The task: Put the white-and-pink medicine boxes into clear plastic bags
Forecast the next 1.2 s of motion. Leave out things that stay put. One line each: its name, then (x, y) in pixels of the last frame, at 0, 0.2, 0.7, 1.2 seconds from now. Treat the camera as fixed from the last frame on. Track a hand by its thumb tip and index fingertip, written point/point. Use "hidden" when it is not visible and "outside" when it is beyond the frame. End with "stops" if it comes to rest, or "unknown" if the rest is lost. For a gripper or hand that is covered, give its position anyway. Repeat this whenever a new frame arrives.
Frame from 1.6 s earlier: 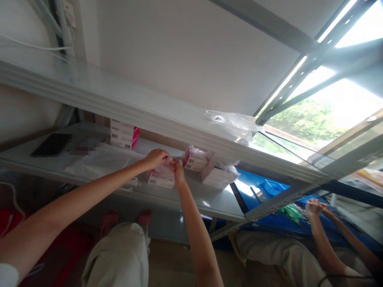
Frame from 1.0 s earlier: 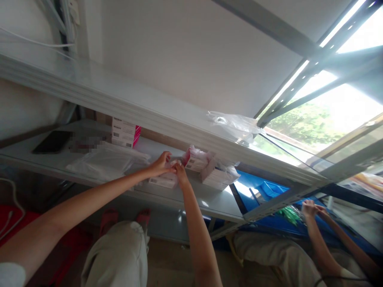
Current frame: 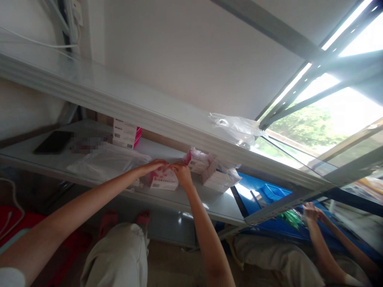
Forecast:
left hand: (166, 165)/(166, 169) (165, 169)/(164, 172) (166, 165)/(170, 163) (155, 166)/(157, 170)
right hand: (173, 169)/(167, 168) (174, 168)/(168, 168) (174, 167)/(170, 166) (179, 171)/(181, 175)

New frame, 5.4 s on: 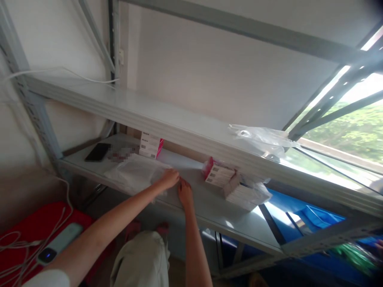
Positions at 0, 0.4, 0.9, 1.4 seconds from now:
clear plastic bag: (138, 174) (134, 174) (145, 175) (174, 184)
right hand: (181, 186)/(179, 177) (180, 186)/(181, 178) (180, 182)/(183, 174) (190, 188)/(190, 187)

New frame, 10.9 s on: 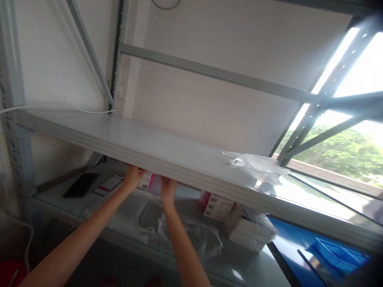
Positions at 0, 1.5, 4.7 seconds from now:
clear plastic bag: (190, 238) (190, 238) (168, 224)
white-and-pink medicine box: (148, 175) (193, 233) (177, 220)
left hand: (149, 167)/(149, 164) (186, 239)/(187, 224) (159, 255)/(159, 258)
right hand: (155, 171)/(154, 165) (203, 236)/(204, 228) (181, 235)/(179, 206)

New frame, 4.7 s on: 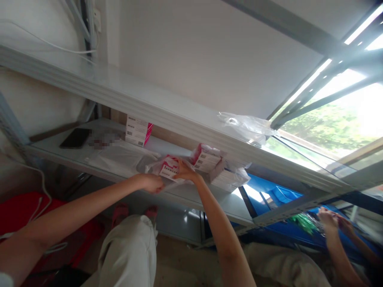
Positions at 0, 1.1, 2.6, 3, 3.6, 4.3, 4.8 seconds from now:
clear plastic bag: (163, 170) (173, 169) (173, 171) (170, 169) (169, 169) (178, 169) (176, 170)
white-and-pink medicine box: (171, 168) (175, 173) (177, 172) (176, 172) (176, 170) (183, 171) (181, 172)
left hand: (156, 189)/(156, 191) (154, 155)/(157, 161) (163, 173)/(166, 170) (161, 171)/(165, 169) unknown
right hand: (173, 178)/(173, 159) (195, 172)/(188, 171) (186, 181)/(183, 179) (189, 177)/(185, 174) (194, 172)/(191, 169) (193, 178)/(190, 178) (196, 178)/(193, 178)

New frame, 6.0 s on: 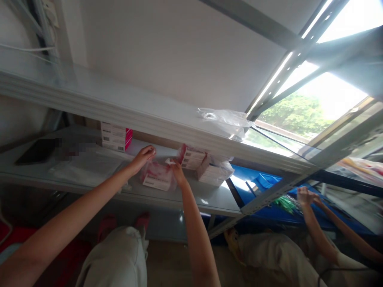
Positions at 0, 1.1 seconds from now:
clear plastic bag: (159, 173) (151, 175)
left hand: (157, 152)/(154, 154) (141, 161)/(141, 161)
right hand: (170, 162)/(169, 165) (157, 182)/(149, 175)

